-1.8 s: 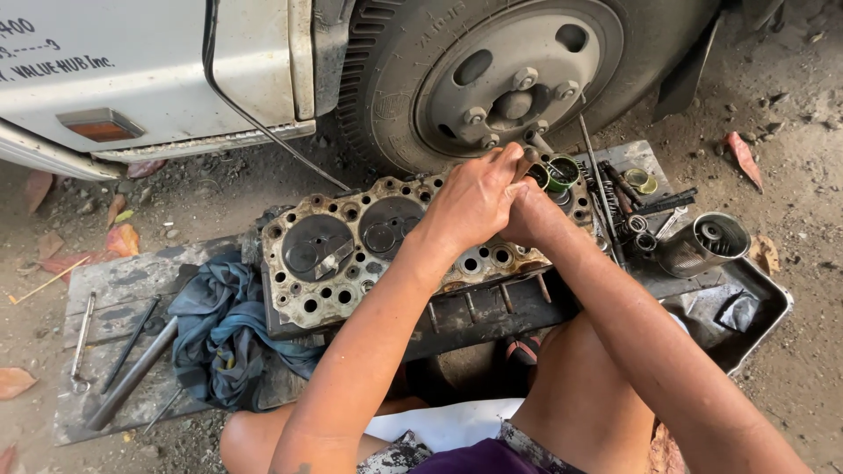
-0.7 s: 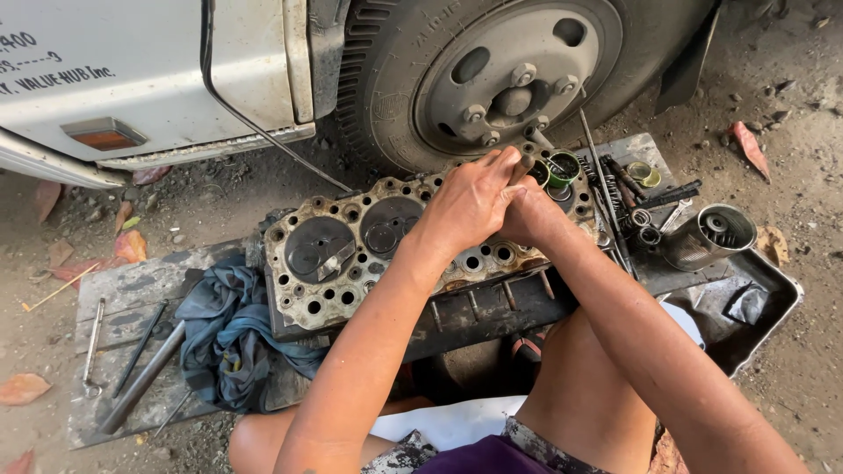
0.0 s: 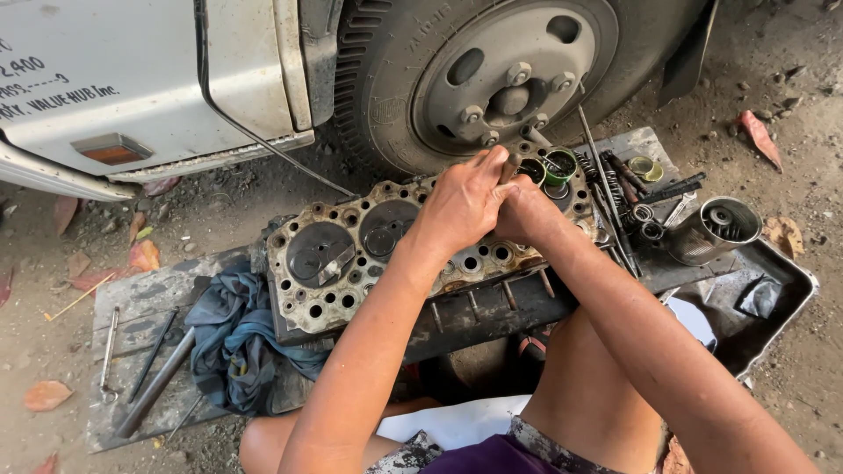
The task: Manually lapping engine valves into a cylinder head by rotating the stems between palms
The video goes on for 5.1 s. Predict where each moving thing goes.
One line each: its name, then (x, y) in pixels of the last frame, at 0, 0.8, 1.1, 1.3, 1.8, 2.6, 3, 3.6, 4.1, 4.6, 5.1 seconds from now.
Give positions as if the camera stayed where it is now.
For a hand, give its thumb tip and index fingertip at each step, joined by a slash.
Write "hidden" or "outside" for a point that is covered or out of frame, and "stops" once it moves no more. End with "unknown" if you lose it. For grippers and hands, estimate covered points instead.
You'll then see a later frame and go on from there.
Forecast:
wooden valve lapping stick with suction cup: (508, 172) (497, 166) (505, 156) (507, 166) (496, 158) (478, 145) (482, 155) (486, 166) (483, 168) (484, 166) (501, 167)
left hand: (515, 183)/(506, 171) (517, 183)/(495, 175) (531, 158)/(498, 130) (498, 111)/(462, 56) (512, 106)/(485, 60) (491, 66)/(468, 32) (486, 103)/(470, 72) (484, 218)/(467, 215) (486, 219)/(467, 227) (484, 219)/(470, 221) (475, 117)/(464, 90)
right hand: (487, 216)/(491, 215) (517, 174)/(509, 165) (515, 87)/(515, 80) (502, 63)/(469, 55) (500, 59)/(460, 22) (494, 67)/(459, 35) (496, 72)/(465, 44) (471, 196)/(480, 178) (479, 206)/(492, 198) (484, 210)/(490, 198) (500, 87)/(487, 82)

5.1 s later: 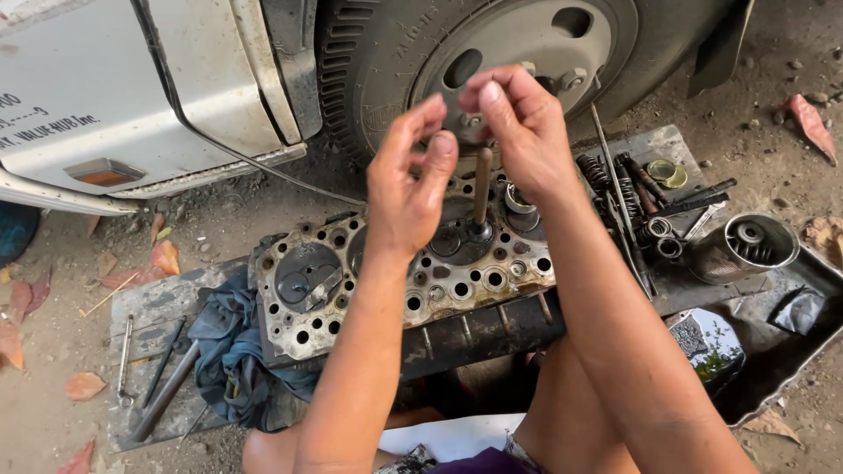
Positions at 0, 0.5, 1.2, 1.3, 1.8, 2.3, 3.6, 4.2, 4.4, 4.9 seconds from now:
wooden valve lapping stick with suction cup: (482, 191) (465, 186) (457, 182) (456, 181) (463, 186) (470, 191) hidden (469, 206) stops
left hand: (449, 142)/(442, 106) (460, 82)/(454, 19) (465, 127)/(459, 62) (445, 86)/(439, 28) (460, 135)/(454, 71) (428, 108)/(446, 82) (475, 176)/(474, 74) (429, 101)/(420, 47) (481, 189)/(491, 96) (453, 101)/(440, 42)
right hand: (482, 99)/(470, 93) (487, 85)/(460, 45) (498, 80)/(467, 35) (489, 100)/(448, 65) (499, 87)/(458, 51) (512, 70)/(475, 20) (521, 67)/(488, 23) (494, 111)/(452, 70) (503, 83)/(467, 45) (496, 98)/(452, 69)

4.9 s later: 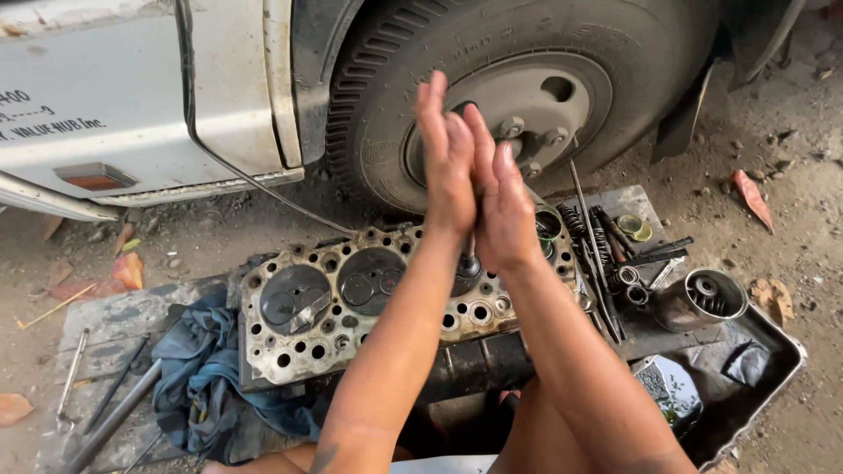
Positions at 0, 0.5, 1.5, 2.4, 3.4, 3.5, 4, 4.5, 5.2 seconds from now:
left hand: (471, 141)/(458, 87) (489, 208)/(492, 138) (502, 220)/(502, 141) (489, 204)/(483, 128) (477, 150)/(448, 91) (495, 176)/(469, 102) (518, 214)/(505, 128) (490, 148)/(469, 85) (448, 161)/(444, 87)
right hand: (505, 143)/(463, 111) (524, 123)/(492, 88) (505, 144)/(466, 110) (516, 127)/(483, 91) (521, 149)/(487, 115) (516, 144)/(484, 109) (516, 145)/(486, 106) (529, 144)/(497, 109) (525, 120)/(492, 72)

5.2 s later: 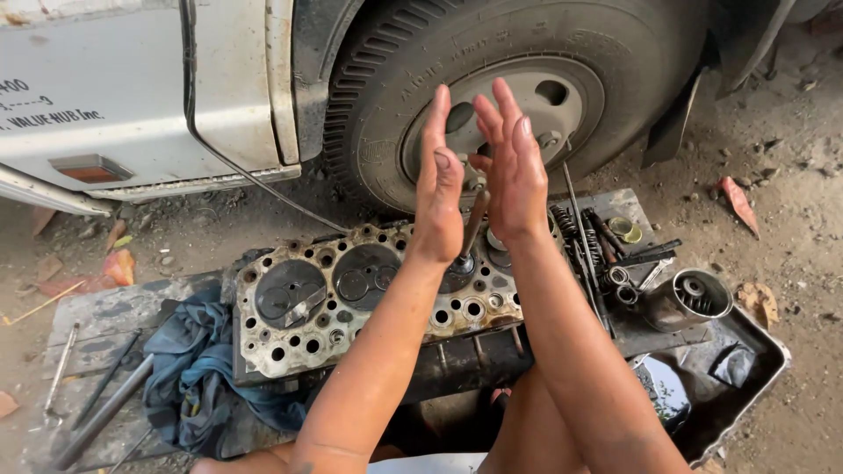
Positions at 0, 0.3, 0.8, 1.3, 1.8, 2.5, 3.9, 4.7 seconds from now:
wooden valve lapping stick with suction cup: (473, 226) (466, 220) (480, 220) (492, 236) (482, 257) (482, 236) hidden hidden
left hand: (448, 161)/(446, 94) (471, 103)/(462, 47) (477, 150)/(465, 100) (494, 187)/(484, 153) (483, 151)/(477, 106) (462, 163)/(462, 103) (495, 203)/(493, 125) (477, 166)/(470, 113)
right hand: (521, 127)/(492, 82) (494, 141)/(462, 103) (508, 138)/(477, 97) (514, 141)/(488, 133) (498, 130)/(475, 90) (509, 125)/(477, 87) (498, 126)/(474, 91) (500, 131)/(475, 97)

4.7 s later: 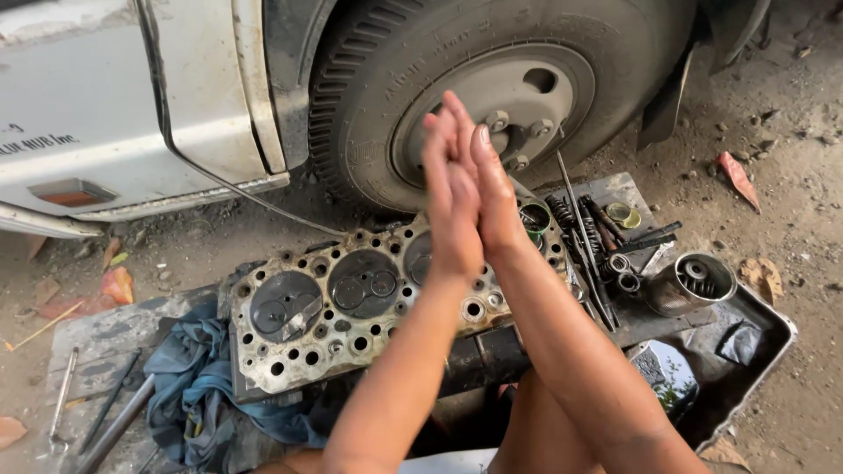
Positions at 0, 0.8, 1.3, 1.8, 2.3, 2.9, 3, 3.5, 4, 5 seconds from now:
wooden valve lapping stick with suction cup: hidden hidden (459, 239) hidden hidden (472, 219) hidden hidden hidden hidden
left hand: (462, 175)/(453, 116) (446, 154)/(432, 99) (487, 229)/(476, 139) (481, 232)/(470, 148) (471, 204)/(460, 130) (504, 279)/(492, 171) (502, 276)/(494, 171) (487, 251)/(478, 169) (493, 265)/(473, 173) (501, 209)/(472, 127)
right hand: (485, 133)/(457, 97) (480, 140)/(446, 108) (483, 146)/(442, 115) (501, 145)/(464, 107) (489, 146)/(451, 108) (487, 153)/(447, 120) (494, 144)/(460, 108) (498, 155)/(461, 117) (495, 156)/(451, 125) (503, 144)/(468, 105)

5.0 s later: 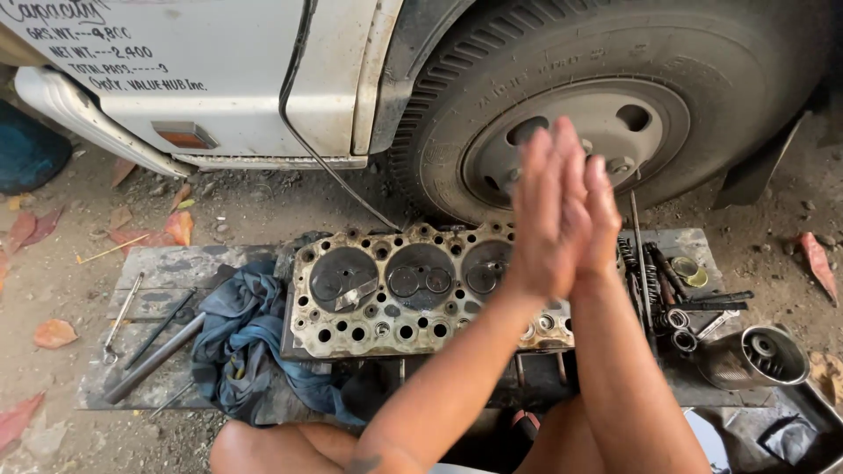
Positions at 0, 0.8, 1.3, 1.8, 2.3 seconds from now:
left hand: (600, 218)/(585, 138) (422, 310)/(422, 294) (461, 336)/(435, 287) (469, 329)/(448, 289) (445, 319)/(443, 299)
right hand: (605, 162)/(574, 121) (636, 166)/(633, 118) (628, 162)/(642, 124) (627, 164)/(644, 126) (620, 168)/(641, 125)

